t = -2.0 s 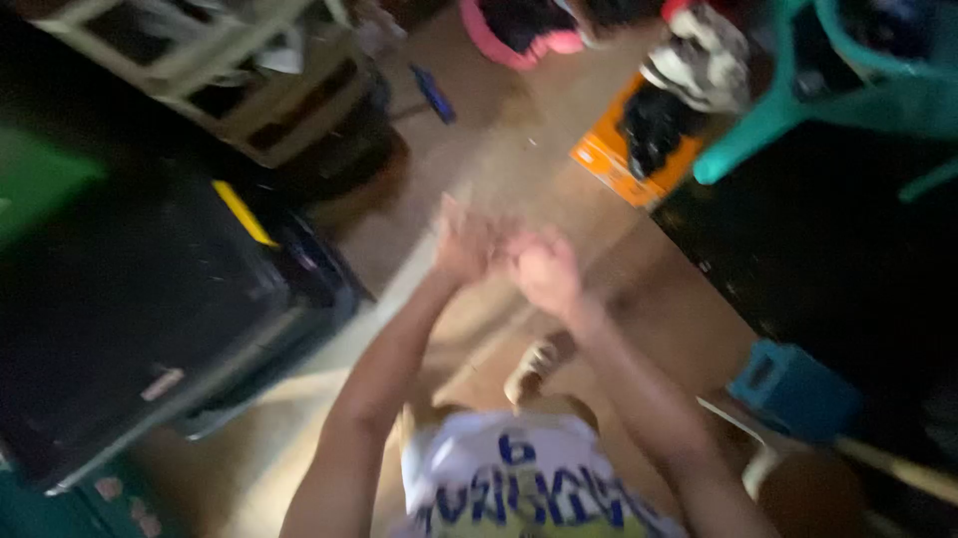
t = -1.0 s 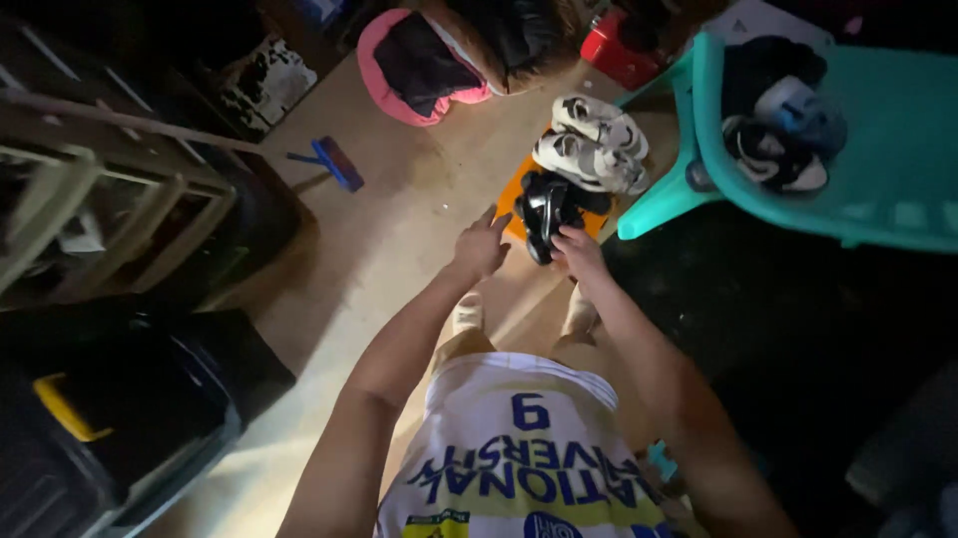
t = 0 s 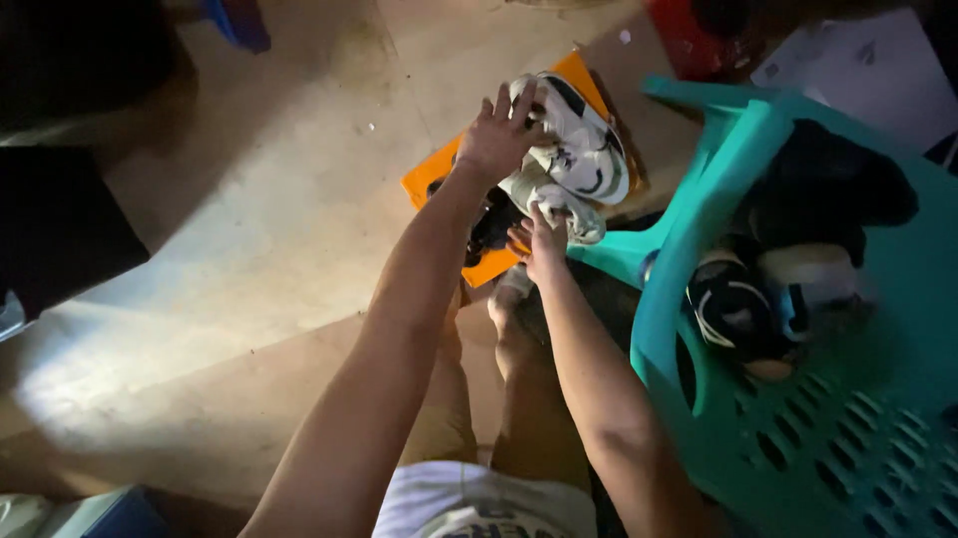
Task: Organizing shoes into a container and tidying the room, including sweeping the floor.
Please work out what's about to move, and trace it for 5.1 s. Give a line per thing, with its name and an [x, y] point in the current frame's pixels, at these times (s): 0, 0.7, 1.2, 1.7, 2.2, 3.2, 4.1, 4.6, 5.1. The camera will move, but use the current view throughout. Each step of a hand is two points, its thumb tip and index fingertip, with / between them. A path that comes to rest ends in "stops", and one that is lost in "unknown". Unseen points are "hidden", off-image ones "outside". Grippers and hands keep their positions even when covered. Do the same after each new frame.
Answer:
worn beige sneaker with dark toe mark: [576, 138] [341, 257] outside outside outside outside stops
worn beige sneaker: [554, 202] [399, 237] outside outside outside outside stops
white sneaker with black heel: hidden [510, 190] [510, 190] [510, 190] [510, 190] [510, 190] [510, 190] [491, 169] [200, 338]
white sneaker with black heel: hidden [563, 163] [563, 163] [563, 163] [563, 163] [563, 163] [563, 163] [556, 136] [235, 292]
left hand: [517, 157]/[542, 127] [346, 336]/[327, 317] [6, 491]/outside outside outside outside [425, 202]/[446, 177] [466, 196]/[469, 177] [270, 416]/[254, 388]
right hand: [531, 206]/[549, 209] [397, 314]/[409, 290] outside outside outside outside [486, 224]/[505, 207] [525, 143]/[544, 122] [251, 375]/[243, 338]

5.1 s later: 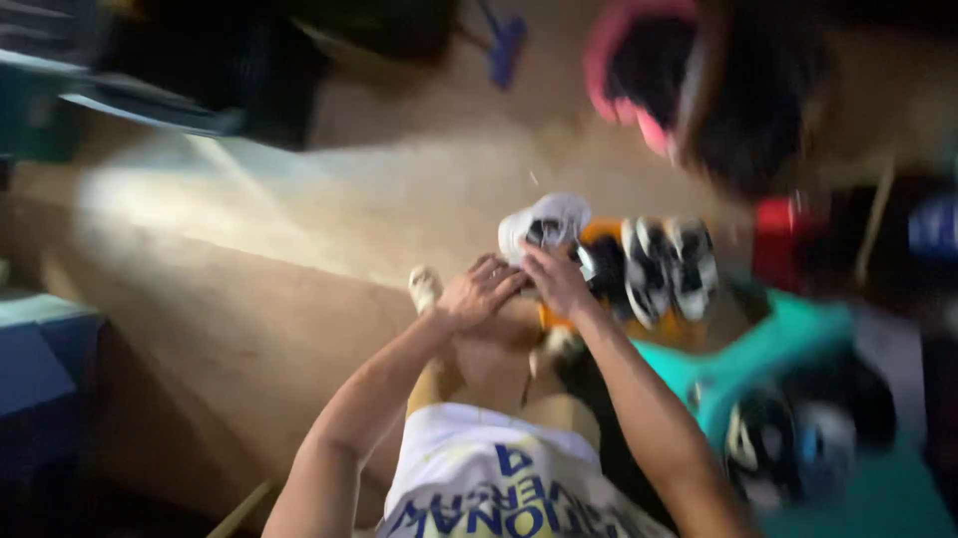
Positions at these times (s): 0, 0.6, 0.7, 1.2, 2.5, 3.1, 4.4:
white sneaker with black heel: [527, 232] [121, 180] [34, 140] outside [34, 17] stops
white sneaker with black heel: [561, 221] [185, 187] [87, 138] [57, 20] [96, 22] stops
glossy black strap shoe: [572, 271] [572, 271] [572, 271] [572, 271] [572, 271] [572, 271] [430, 247]
glossy black strap shoe: [583, 286] [583, 286] [583, 286] [583, 286] [583, 286] [583, 286] [499, 266]
left hand: [507, 303]/[523, 279] [172, 227]/[148, 188] [100, 188]/[70, 160] [8, 45]/outside [221, 200]/[195, 166] [491, 283]/[505, 271] [431, 287]/[422, 272]
right hand: [520, 272]/[517, 249] [80, 200]/[117, 151] outside/[21, 123] [28, 56]/[6, 18] [220, 228]/[247, 187] [502, 320]/[524, 314] [465, 304]/[484, 287]

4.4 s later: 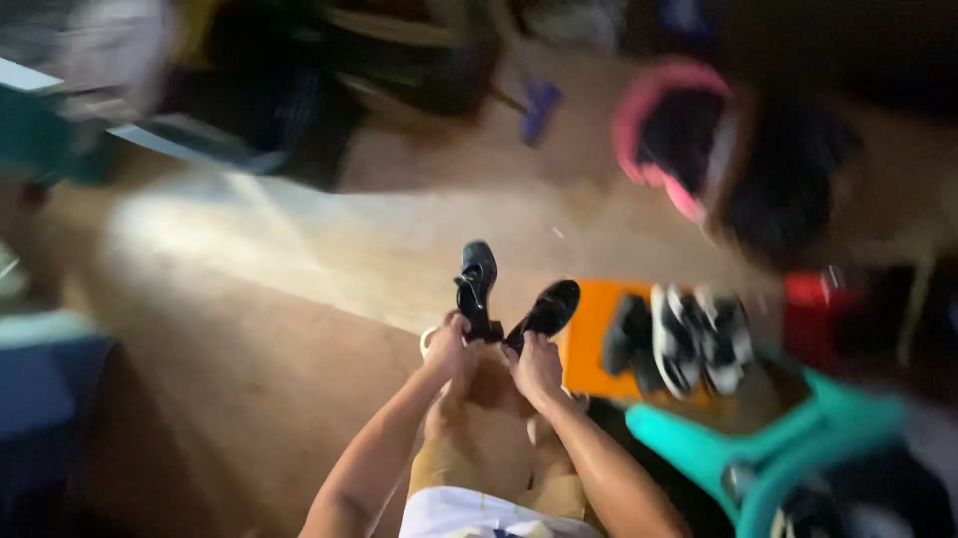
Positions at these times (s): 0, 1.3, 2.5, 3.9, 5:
glossy black strap shoe: [476, 290] outside hidden hidden hidden
glossy black strap shoe: [545, 315] outside hidden hidden hidden
black and white panel sneaker: [675, 339] [675, 339] [675, 339] [682, 315] [457, 279]
black and white panel sneaker: [723, 339] [723, 339] [723, 339] [723, 339] [511, 271]
left hand: [474, 331]/[465, 315] outside [216, 230]/[225, 212] [659, 302]/[685, 280] [508, 334]/[504, 302]
right hand: [506, 351]/[526, 335] outside [237, 235]/[270, 223] [694, 304]/[711, 294] [515, 269]/[504, 262]

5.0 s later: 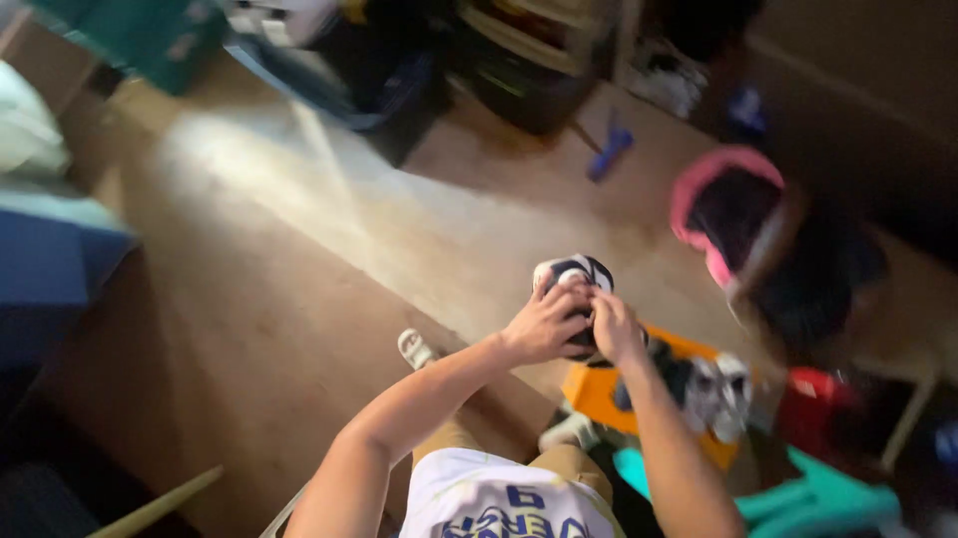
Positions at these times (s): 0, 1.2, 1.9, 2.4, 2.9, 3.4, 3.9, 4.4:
black and white panel sneaker: [560, 291] outside outside outside outside stops
black and white panel sneaker: [593, 299] outside outside outside stops
left hand: [587, 353]/[593, 323] outside outside outside outside [466, 235]/[486, 233] [609, 329]/[631, 330] [644, 354]/[644, 353]
right hand: [600, 298]/[588, 289] outside outside outside outside [443, 242]/[484, 249] [612, 352]/[636, 359] [680, 365]/[673, 358]

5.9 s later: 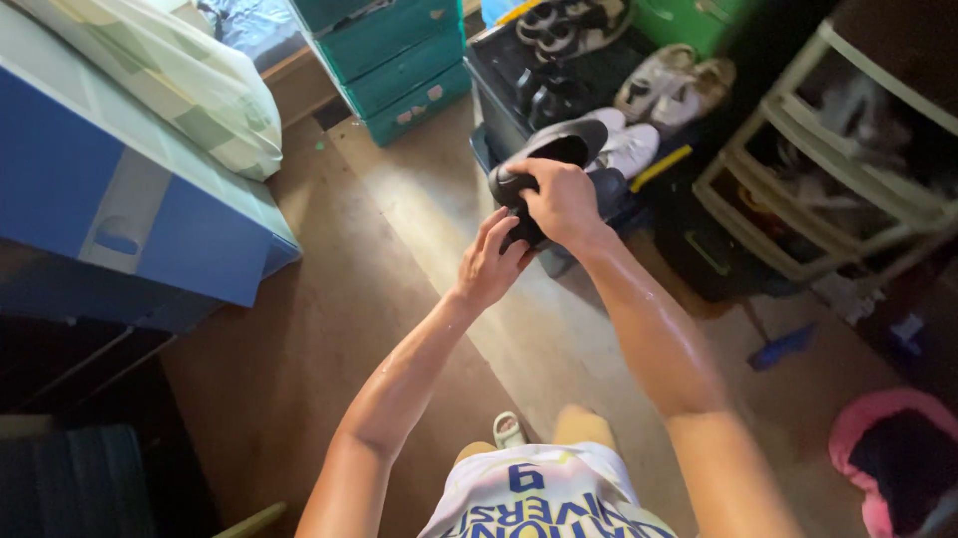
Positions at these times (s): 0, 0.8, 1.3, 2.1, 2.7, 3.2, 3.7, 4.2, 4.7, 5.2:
matte black slip-on shoe: [576, 205] [515, 33] [499, 17] [496, 38] [608, 32] [614, 50] stops
matte black slip-on shoe: [549, 157] outside [514, 21] [514, 57] [626, 61] stops
left hand: [530, 251]/[524, 247] [492, 82]/[491, 68] [480, 65]/[474, 24] [467, 76]/[486, 67] [593, 33]/[604, 14] [584, 71]/[584, 61] [702, 379]/[727, 375] outside outside outside
right hand: [522, 189]/[510, 165] [463, 34]/[458, 31] [483, 56]/[487, 43] [469, 87]/[472, 83] [602, 76]/[616, 72] [590, 94]/[636, 66] [729, 397]/[794, 420] outside outside outside

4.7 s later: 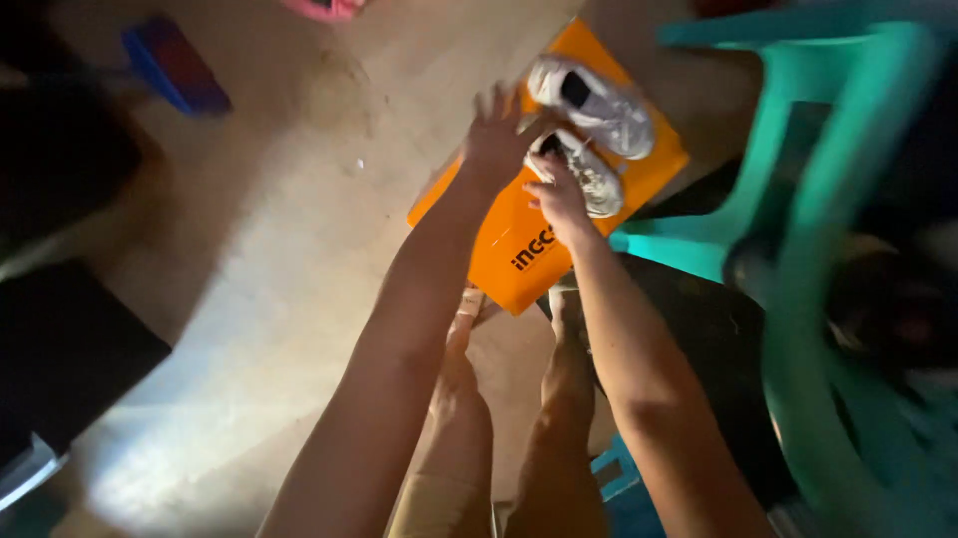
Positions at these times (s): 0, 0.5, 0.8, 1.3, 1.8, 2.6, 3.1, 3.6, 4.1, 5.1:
small pale gray sneaker: [593, 106] [587, 95] [550, 138] outside outside outside outside outside stops
small pale gray sneaker: [578, 173] [588, 165] [581, 228] [278, 464] outside outside outside outside stops
left hand: [532, 136]/[552, 116] [550, 108]/[552, 78] [542, 183]/[534, 180] outside outside outside outside outside outside outside
right hand: [523, 182]/[530, 155] [535, 202]/[542, 185] [561, 266]/[575, 244] [317, 525]/[297, 504] outside outside outside outside outside outside

